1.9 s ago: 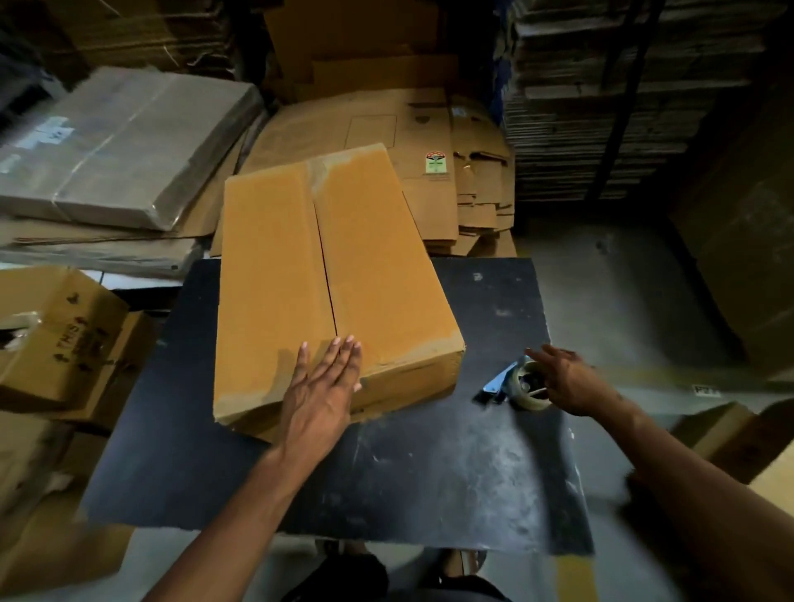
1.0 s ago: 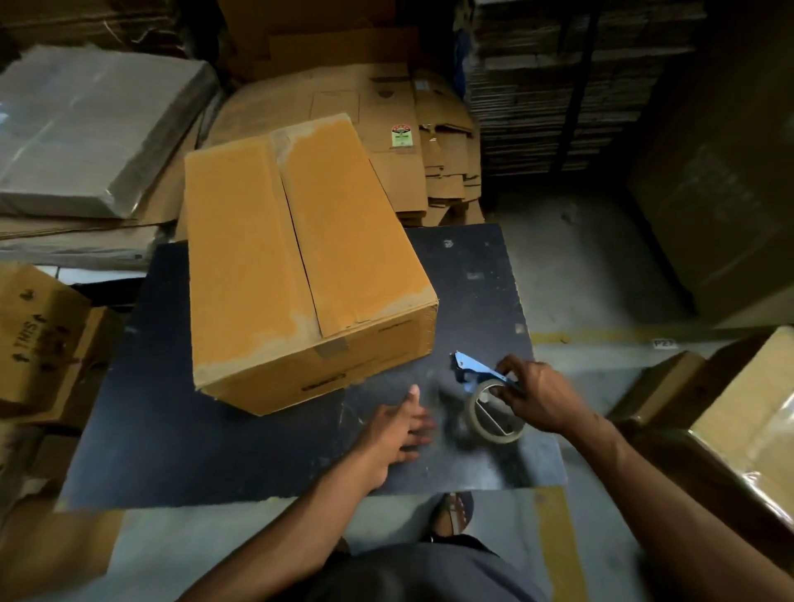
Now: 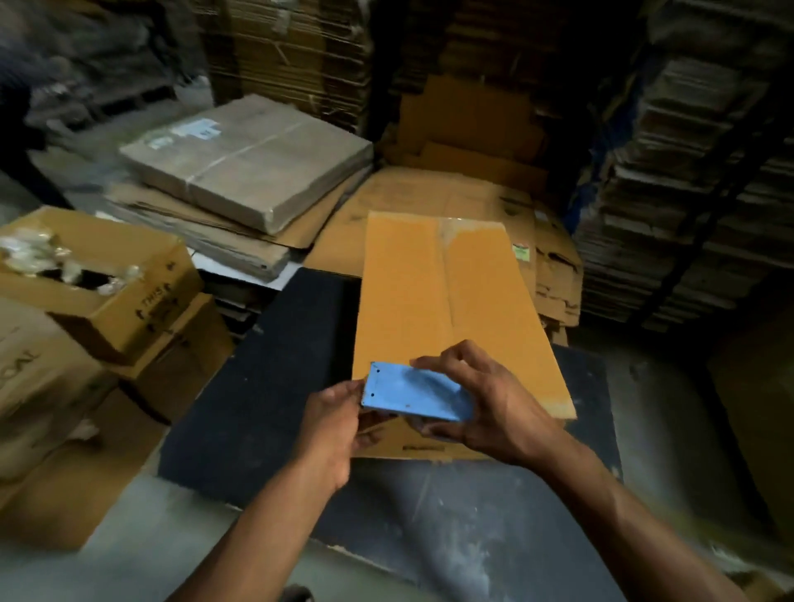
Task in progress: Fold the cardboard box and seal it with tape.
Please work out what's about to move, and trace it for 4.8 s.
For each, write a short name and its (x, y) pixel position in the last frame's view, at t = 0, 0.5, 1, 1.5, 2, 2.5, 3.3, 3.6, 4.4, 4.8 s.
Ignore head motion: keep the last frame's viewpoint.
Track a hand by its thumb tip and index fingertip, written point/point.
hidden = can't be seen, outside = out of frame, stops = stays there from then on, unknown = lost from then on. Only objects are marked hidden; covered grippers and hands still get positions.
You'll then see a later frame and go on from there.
blue tape dispenser with clear tape roll: (422, 397) (421, 390) (430, 397) (418, 396) (412, 398) (412, 398) (411, 396) (410, 396) (467, 400) (504, 405)
left hand: (370, 391)/(385, 389) (304, 395)/(311, 406) (330, 401)/(329, 414) (323, 404)/(322, 416) (349, 413)/(348, 429) (352, 420)/(349, 446) (362, 466)/(340, 399) (368, 474)/(345, 399) (371, 411)/(383, 396) (389, 432)/(384, 396)
right hand: (425, 429)/(416, 361) (440, 410)/(411, 385) (450, 415)/(420, 390) (445, 408)/(408, 388) (439, 406)/(402, 388) (439, 404)/(404, 391) (434, 393)/(404, 389) (435, 395)/(404, 391) (485, 404)/(452, 393) (527, 412)/(490, 400)

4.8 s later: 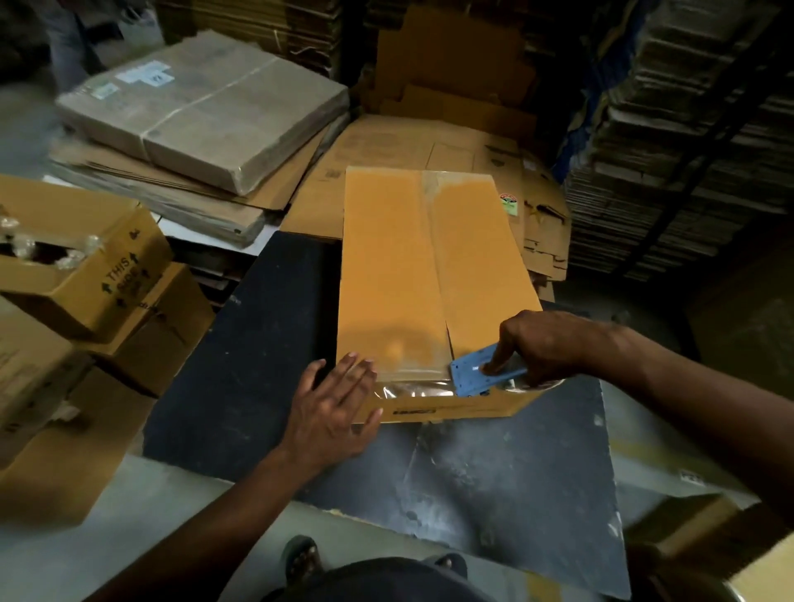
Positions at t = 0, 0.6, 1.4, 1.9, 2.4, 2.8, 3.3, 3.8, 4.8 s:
blue tape dispenser with clear tape roll: (494, 371) (488, 370) (521, 369) (571, 363) (565, 366) (564, 366) (564, 367) (571, 368) (626, 371)
left hand: (377, 403)/(369, 366) (461, 428)/(443, 376) (437, 403)/(435, 371) (441, 403)/(433, 370) (541, 422)/(511, 370) (509, 412)/(475, 366) (574, 408)/(526, 377) (559, 415)/(523, 374) (593, 408)/(573, 359)
right hand: (517, 376)/(479, 365) (516, 369)/(478, 363) (551, 375)/(509, 362) (611, 370)/(565, 360) (604, 367)/(563, 366) (604, 368)/(563, 363) (602, 367)/(562, 361) (609, 367)/(566, 354) (672, 378)/(628, 360)

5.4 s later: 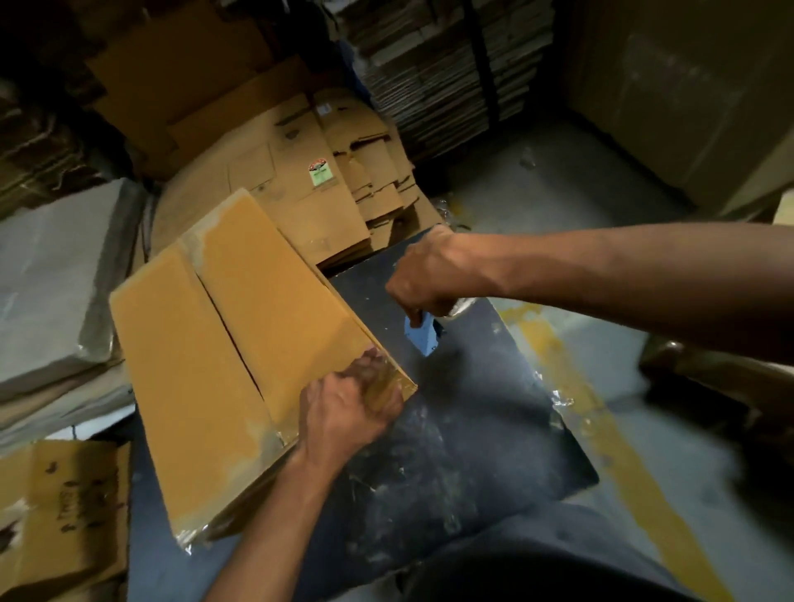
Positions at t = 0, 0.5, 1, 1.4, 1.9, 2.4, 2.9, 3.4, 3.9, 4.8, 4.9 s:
blue tape dispenser with clear tape roll: (431, 323) (458, 325) (486, 330) (483, 350) (481, 343) (476, 339) (491, 345) stops
left hand: (399, 385)/(378, 363) (397, 388)/(374, 366) (392, 376)/(377, 342) (371, 354)/(369, 317) (386, 371)/(390, 352) (398, 386)/(407, 356) (379, 341)/(381, 354) (380, 344)/(364, 365) stops
right hand: (424, 323)/(414, 303) (451, 325)/(440, 301) (503, 311)/(469, 321) (488, 331)/(463, 333) (495, 326)/(487, 307) (474, 353)/(466, 326) (411, 396)/(408, 345) (394, 401)/(418, 353) (367, 404)/(394, 362) (359, 434)/(381, 384) (370, 422)/(401, 380)

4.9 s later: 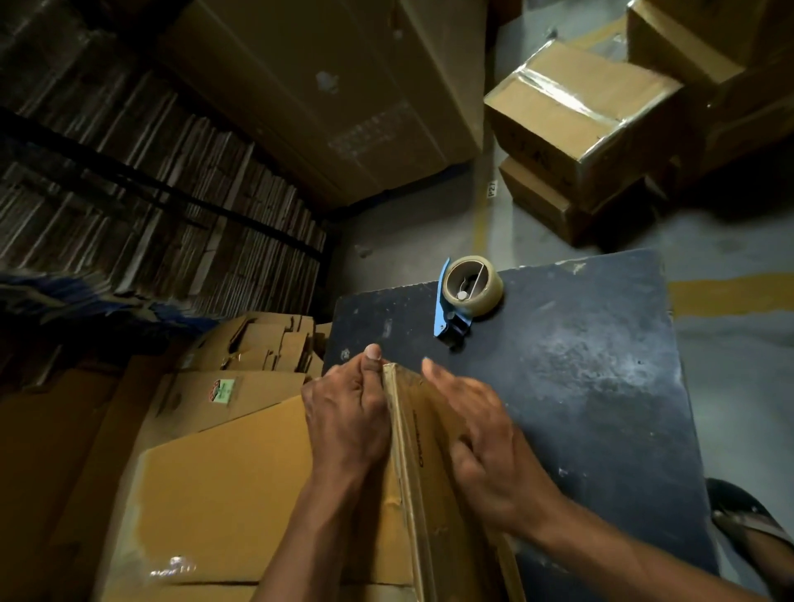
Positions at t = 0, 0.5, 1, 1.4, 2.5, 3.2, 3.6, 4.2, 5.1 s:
left hand: (368, 346)/(383, 392) (370, 346)/(384, 392) (373, 346)/(386, 394) (366, 338)/(378, 384) outside outside outside outside outside/(358, 600)
right hand: (461, 438)/(429, 360) (395, 344)/(420, 389) (418, 377)/(412, 370) (409, 371)/(406, 369) outside outside outside outside outside

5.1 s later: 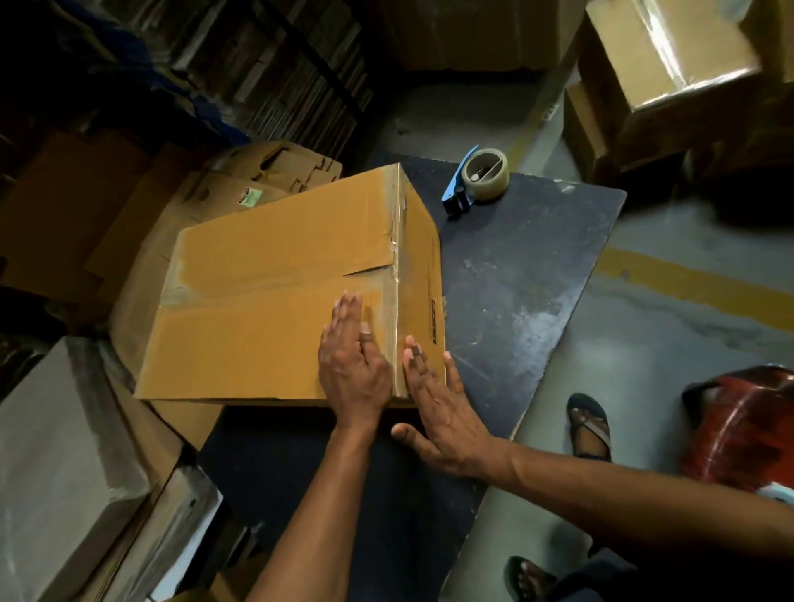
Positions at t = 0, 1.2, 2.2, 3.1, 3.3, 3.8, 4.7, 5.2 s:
left hand: (361, 326)/(350, 294) (368, 271)/(363, 231) (377, 226)/(368, 204) (381, 225)/(372, 202) (373, 219)/(360, 199) (411, 401)/(364, 366) (336, 383)/(312, 383) (210, 364)/(234, 399)
right hand: (392, 418)/(411, 347) (404, 317)/(421, 260) (407, 298)/(423, 255) (398, 215)/(412, 185) (417, 222)/(433, 196) (398, 341)/(367, 269) (351, 287)/(334, 257) (248, 203)/(272, 196)

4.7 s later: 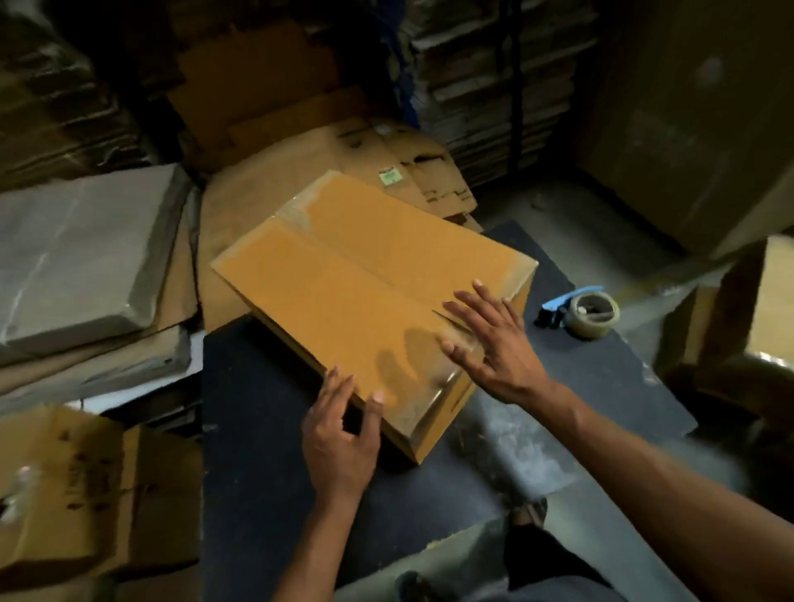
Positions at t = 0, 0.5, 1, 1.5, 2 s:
orange-brown cardboard box: (375, 304) (397, 299) (406, 263) (657, 164) outside
left hand: (379, 396)/(356, 376) (296, 299)/(286, 333) (294, 248)/(283, 270) (576, 64)/(529, 77) outside
right hand: (448, 339)/(447, 301) (409, 203)/(425, 207) (435, 158)/(451, 176) outside outside

